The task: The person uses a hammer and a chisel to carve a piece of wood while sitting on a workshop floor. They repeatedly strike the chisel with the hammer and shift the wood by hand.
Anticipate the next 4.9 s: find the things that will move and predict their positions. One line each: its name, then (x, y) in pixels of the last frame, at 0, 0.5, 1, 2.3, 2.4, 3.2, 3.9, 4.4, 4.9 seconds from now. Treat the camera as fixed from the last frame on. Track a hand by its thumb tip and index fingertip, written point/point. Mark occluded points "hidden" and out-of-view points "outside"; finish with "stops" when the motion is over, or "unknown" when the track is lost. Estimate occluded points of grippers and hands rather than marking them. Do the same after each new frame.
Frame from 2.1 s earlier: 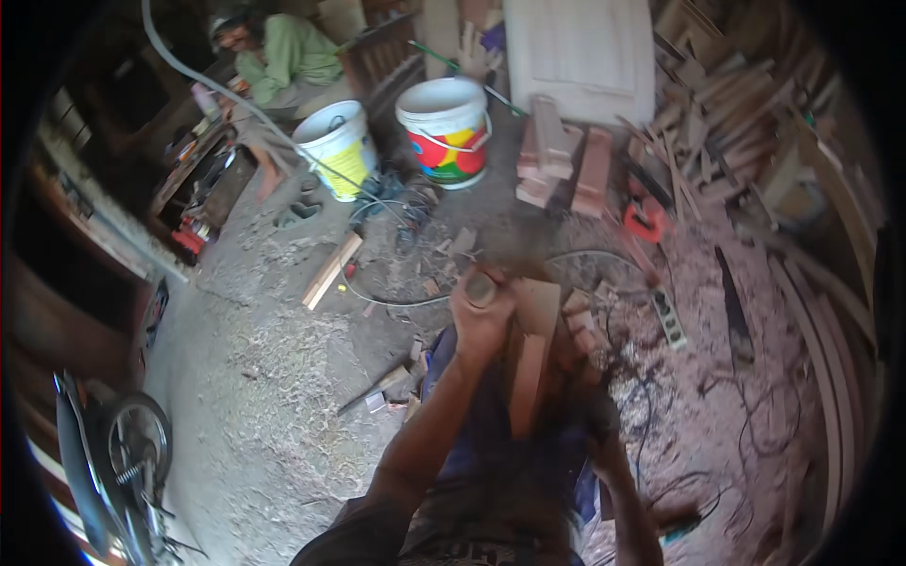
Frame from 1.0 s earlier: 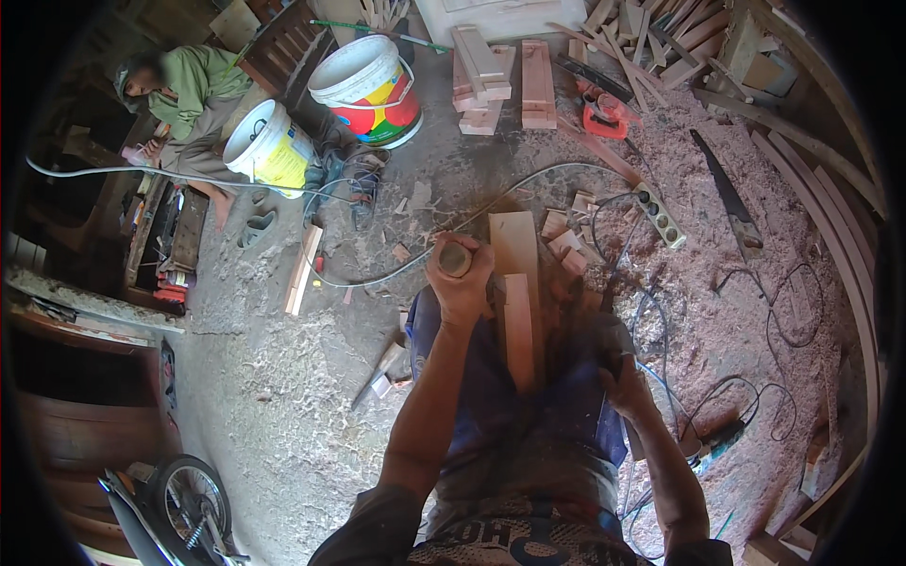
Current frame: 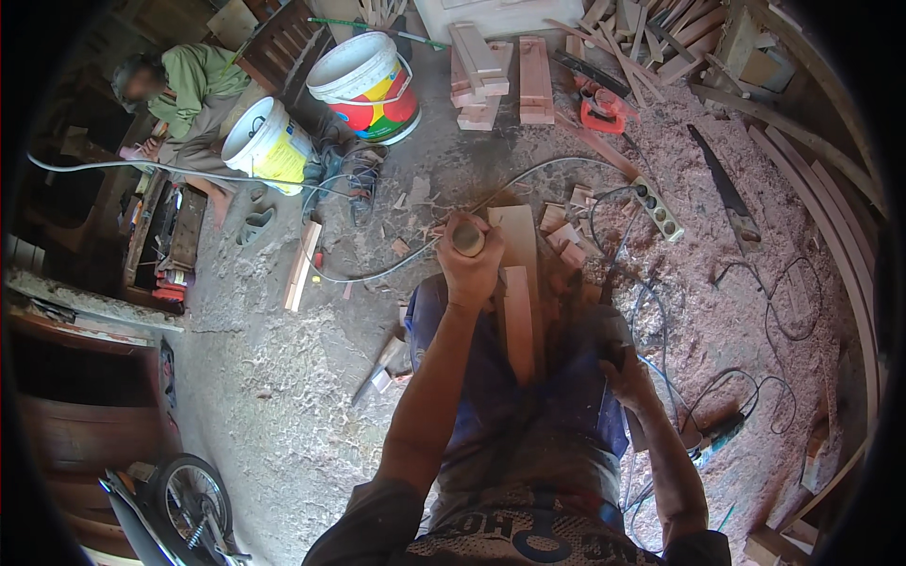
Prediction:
wooden-handled chisel: (469, 241) (480, 239) hidden (467, 221) (468, 221) hidden hidden (438, 245) (460, 239)
hatchet-style hammer: (617, 354) (598, 307) (532, 256) (568, 273) (570, 273) (514, 235) (516, 264) (607, 348) (602, 351)
left hand: (490, 230)/(481, 229) (503, 231)/(492, 230) (517, 237)/(510, 216) (489, 211)/(483, 217) (490, 212)/(483, 216) (491, 235)/(483, 218) (514, 244)/(506, 232) (465, 232)/(456, 238) (485, 231)/(476, 237)
right hand: (604, 363)/(620, 347) (591, 325)/(603, 284) (561, 281)/(549, 237) (576, 301)/(580, 262) (576, 300)/(581, 262) (550, 271)/(540, 226) (546, 287)/(537, 259) (602, 368)/(612, 347) (600, 373)/(606, 350)

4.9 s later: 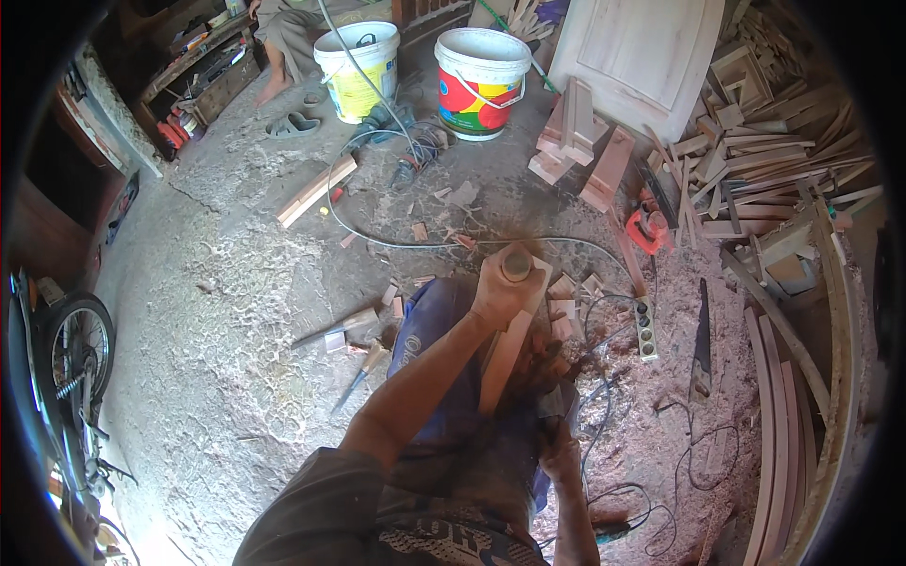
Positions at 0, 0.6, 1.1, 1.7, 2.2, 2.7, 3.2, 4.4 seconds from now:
wooden-handled chisel: (515, 265) (520, 249) (519, 243) (524, 247) (538, 257) (546, 261) (548, 265) (506, 255)
hatchet-style hammer: (552, 417) (551, 418) (564, 413) (599, 267) (612, 232) (665, 239) (787, 199) (600, 396)
left hand: (539, 272)/(529, 272) (543, 256)/(534, 259) (542, 250)/(533, 253) (548, 258)/(540, 250) (563, 264)/(553, 252) (565, 269)/(556, 258) (567, 283)/(560, 271) (533, 263)/(522, 264)
right hand: (542, 435)/(556, 418) (543, 433)/(554, 419) (546, 428)/(559, 417) (589, 316)/(604, 251) (593, 292)/(595, 237) (610, 281)/(622, 237) (690, 232)/(733, 187) (572, 415)/(585, 396)

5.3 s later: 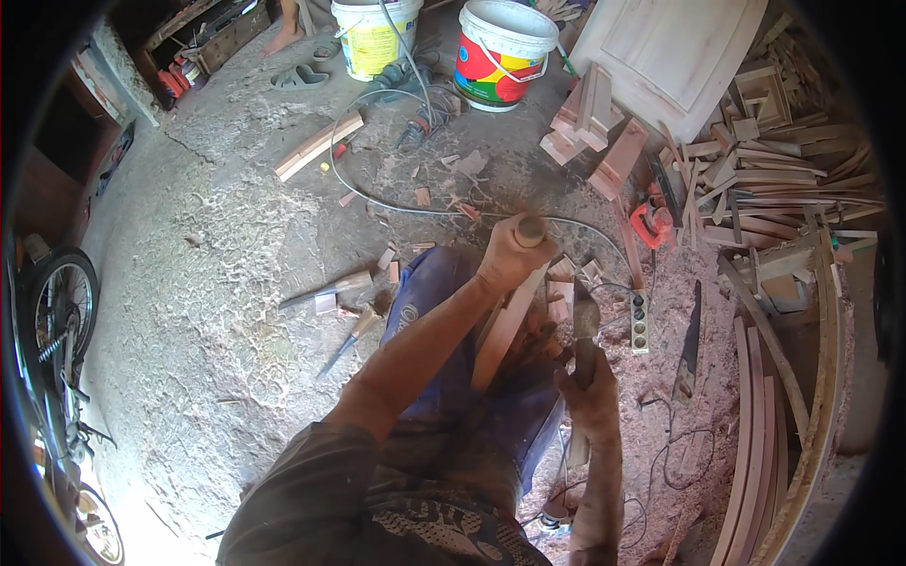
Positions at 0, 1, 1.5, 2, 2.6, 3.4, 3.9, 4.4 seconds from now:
wooden-handled chisel: (528, 232) (544, 262) (546, 270) (527, 262) (521, 233) hidden hidden (552, 246)
hatchet-style hammer: (585, 348) (604, 275) (711, 286) (595, 315) (618, 351) (569, 272) (580, 257) (592, 260)
left hand: (551, 246)/(542, 244) (567, 276)/(564, 259) (563, 282)/(556, 269) (548, 266)/(539, 261) (544, 242)/(535, 240) (563, 251)/(561, 231) (572, 256)/(570, 242) (572, 257)/(570, 241)
right hand: (563, 372)/(577, 349) (599, 315)/(617, 273) (647, 302)/(674, 272) (576, 344)/(593, 327) (584, 373)/(600, 352) (596, 299)/(598, 266) (602, 287)/(603, 252) (597, 291)/(607, 257)

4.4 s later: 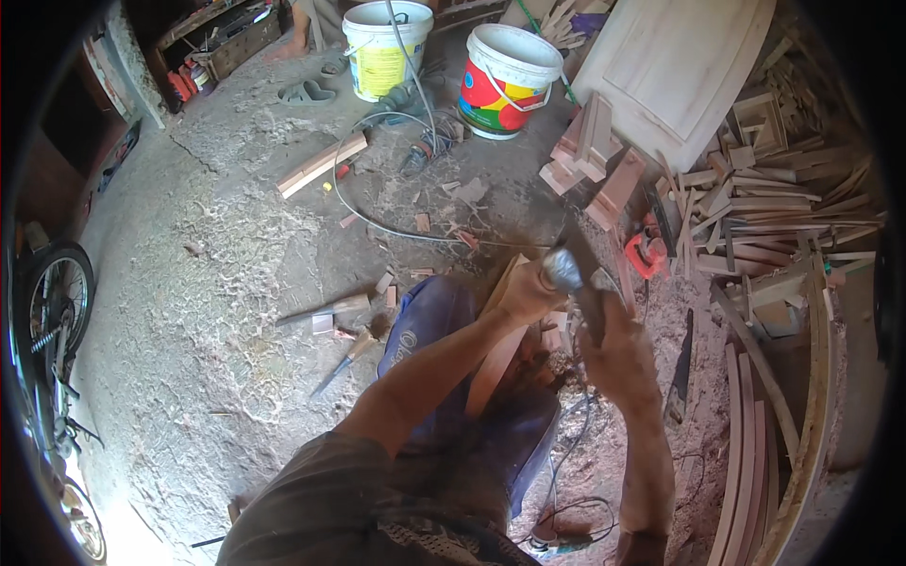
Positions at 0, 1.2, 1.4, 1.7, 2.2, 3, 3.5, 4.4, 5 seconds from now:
wooden-handled chisel: (546, 279) (530, 285) (530, 287) (531, 299) (493, 303) (573, 379) (515, 409) stops
hatchet-style hammer: (586, 294) (598, 349) (607, 313) (586, 313) (559, 374) (593, 421) (533, 434) stops
notched wood block: (494, 366) (494, 366) (494, 366) (494, 366) (494, 366) (494, 366) (476, 358) (467, 358) (484, 361)
left hand: (566, 290)/(564, 274) (551, 293)/(540, 292) (556, 301)/(550, 289) (553, 309)/(551, 295) (514, 303)/(509, 301) (564, 291)/(573, 284) (481, 310)/(475, 316) (458, 310)/(444, 309) (498, 365)/(503, 355)
right hand: (590, 325)/(600, 292) (580, 378)/(595, 353) (593, 343)/(608, 310) (588, 345)/(605, 318) (545, 397)/(569, 371) (570, 430)/(589, 416) (517, 452)/(534, 448) stops

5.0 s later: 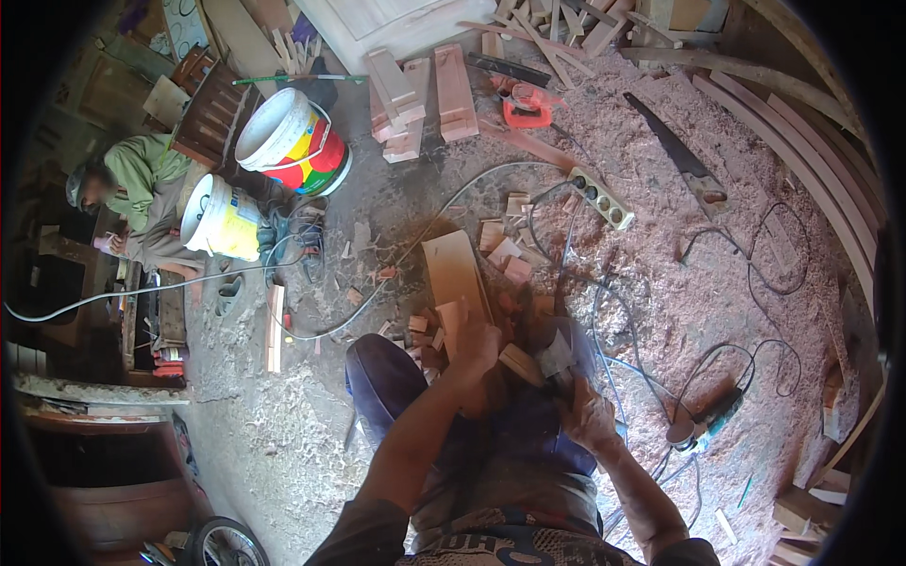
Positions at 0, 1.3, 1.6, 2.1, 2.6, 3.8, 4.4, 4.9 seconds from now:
wooden-handled chisel: (528, 369) (546, 373) (550, 374) (551, 371) (545, 371) (542, 372) (498, 306) (440, 257)
hatchet-style hammer: (563, 376) (586, 380) (586, 379) (586, 374) (579, 376) (580, 381) (552, 325) (547, 361)
notched wood block: (467, 354) (468, 351) (468, 355) (461, 357) (461, 365) (472, 365) (466, 378) (466, 378)
left hand: (493, 338)/(491, 325) (483, 337)/(442, 321) (481, 339)/(430, 322) (483, 352)/(428, 339) (459, 351)/(435, 351) (481, 359)/(453, 350) (475, 310)/(466, 294) (465, 263)/(449, 242)
right hand: (560, 403)/(575, 382) (576, 407)/(590, 390) (579, 405)/(594, 389) (578, 404)/(595, 386) (572, 405)/(590, 389) (570, 404)/(587, 390) (534, 353)/(552, 335) (522, 387)/(540, 371)

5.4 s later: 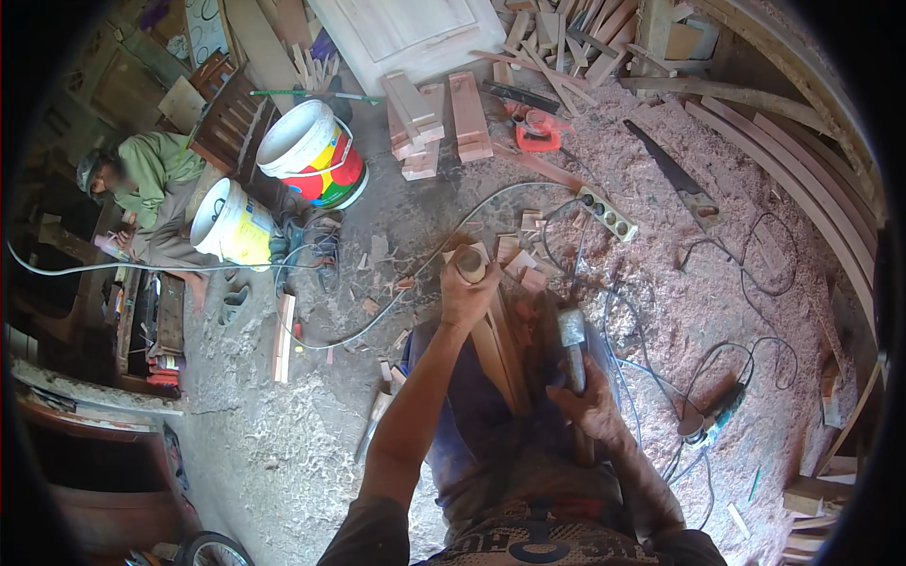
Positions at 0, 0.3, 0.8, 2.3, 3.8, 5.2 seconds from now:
wooden-handled chisel: (470, 265) (466, 271) hidden (522, 282) (541, 351) (545, 341)
hatchet-style hammer: (573, 355) (537, 312) (484, 316) (577, 305) (578, 355) (581, 347)
notched wood block: (495, 364) (495, 364) (495, 364) (495, 364) (489, 387) (494, 375)
left hand: (494, 264)/(483, 263) (492, 271)/(481, 262) (489, 293)/(486, 280) (539, 266)/(527, 265) (469, 364)/(470, 369) (516, 373)/(471, 358)
right hand: (551, 392)/(562, 367) (544, 345)/(551, 300) (526, 334)/(513, 305) (565, 339)/(574, 309) (579, 375)/(588, 356) (579, 369)/(588, 351)

